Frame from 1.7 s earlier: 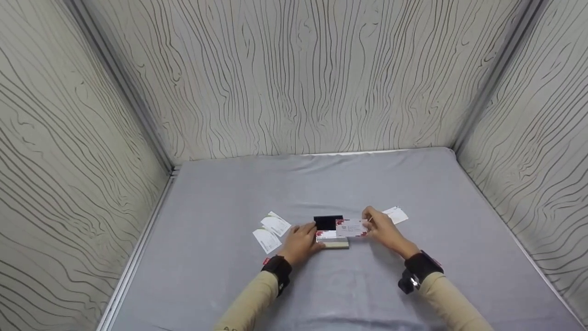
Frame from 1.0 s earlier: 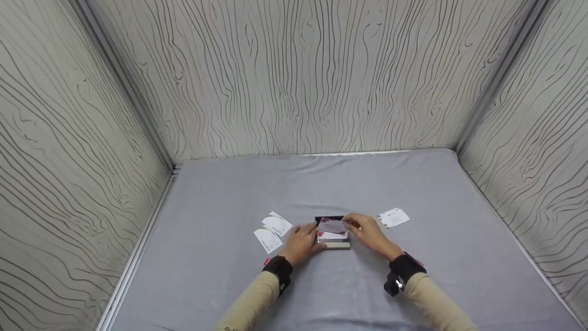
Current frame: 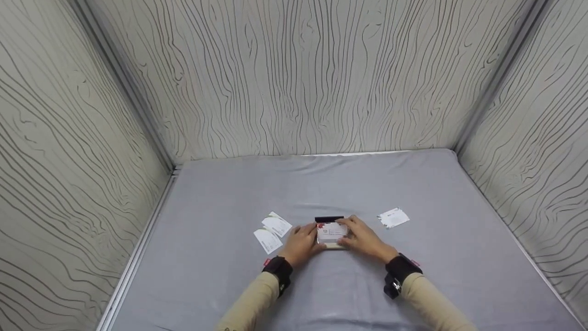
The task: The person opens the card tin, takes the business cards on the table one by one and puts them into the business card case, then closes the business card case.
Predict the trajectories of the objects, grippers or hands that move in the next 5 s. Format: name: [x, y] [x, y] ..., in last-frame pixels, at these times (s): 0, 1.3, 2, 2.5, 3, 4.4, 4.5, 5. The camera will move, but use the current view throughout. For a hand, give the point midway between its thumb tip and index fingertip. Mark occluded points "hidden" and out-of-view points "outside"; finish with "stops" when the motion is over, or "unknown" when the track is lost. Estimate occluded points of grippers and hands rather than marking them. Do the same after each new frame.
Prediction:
right hand: [344, 238] [344, 245] [349, 243] [363, 238] [383, 234] [400, 229] [400, 228] [401, 221]

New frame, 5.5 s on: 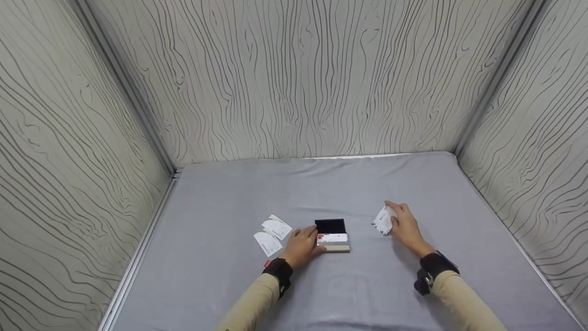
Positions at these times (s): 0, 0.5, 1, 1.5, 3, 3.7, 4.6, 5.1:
white business cards with dark marks: [384, 220] [369, 217] [349, 221] [334, 228] [331, 233] [331, 238] stops
left hand: [328, 247] [328, 247] [327, 247] [328, 247] [327, 247] [328, 246] [327, 246] [302, 239]
right hand: [396, 218] [383, 218] [366, 225] [350, 231] [344, 236] [346, 243] [349, 248] [349, 247]

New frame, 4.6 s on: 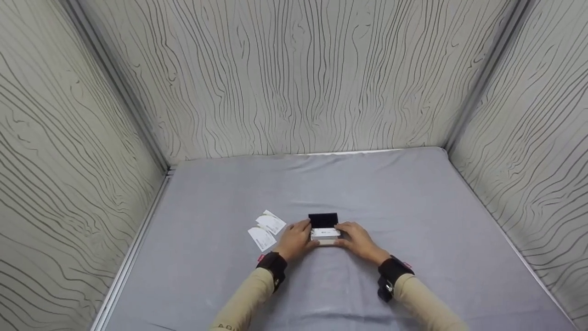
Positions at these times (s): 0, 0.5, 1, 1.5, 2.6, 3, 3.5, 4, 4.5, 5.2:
white business cards with gold curve: [271, 222] [271, 222] [273, 222] [273, 221] [275, 219] [279, 218] [283, 217] [289, 216] [300, 213] [322, 219]
left hand: [321, 240] [295, 233] [274, 230] [275, 232] [277, 229] [283, 225] [286, 221] [291, 220] [304, 220] [324, 224]

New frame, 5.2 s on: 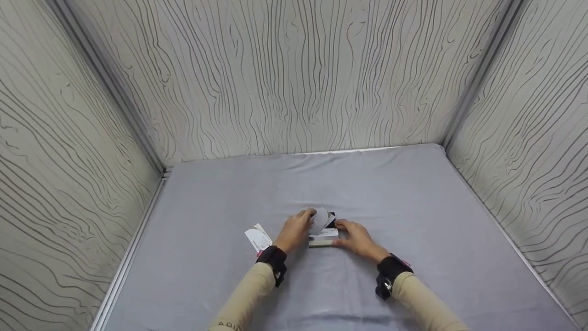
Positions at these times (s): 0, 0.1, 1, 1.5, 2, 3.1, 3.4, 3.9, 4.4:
white business cards with gold curve: [320, 220] [320, 221] [325, 227] [327, 230] stops
left hand: [321, 225] [323, 224] [326, 229] [330, 244] [330, 249] [330, 243] [320, 237] [290, 231] [270, 235]

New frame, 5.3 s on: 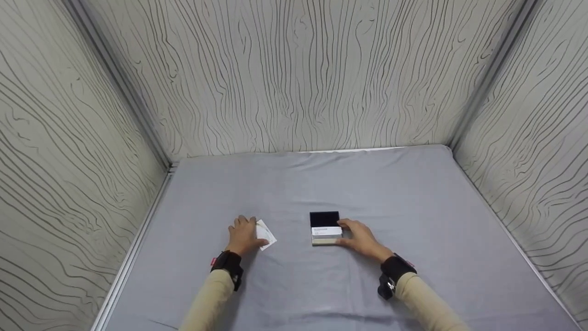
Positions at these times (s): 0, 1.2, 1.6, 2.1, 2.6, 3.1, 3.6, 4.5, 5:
white business cards with gold curve: [264, 234] [272, 221] [282, 220] [299, 219] [316, 217] [322, 220] [324, 222] [328, 227] [328, 227]
left hand: [269, 240] [274, 223] [284, 225] [298, 224] [314, 222] [322, 226] [325, 227] [326, 229] [329, 237]

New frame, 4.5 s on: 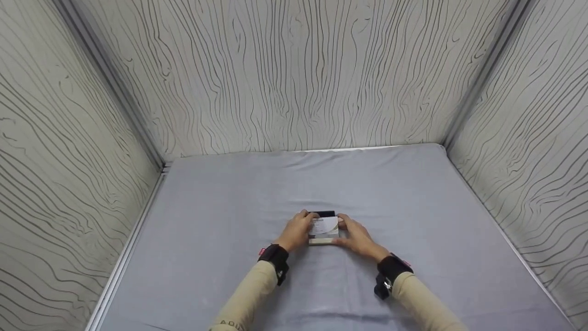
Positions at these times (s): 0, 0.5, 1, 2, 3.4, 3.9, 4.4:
left hand: [323, 229] [326, 237] [324, 245] [318, 242] stops

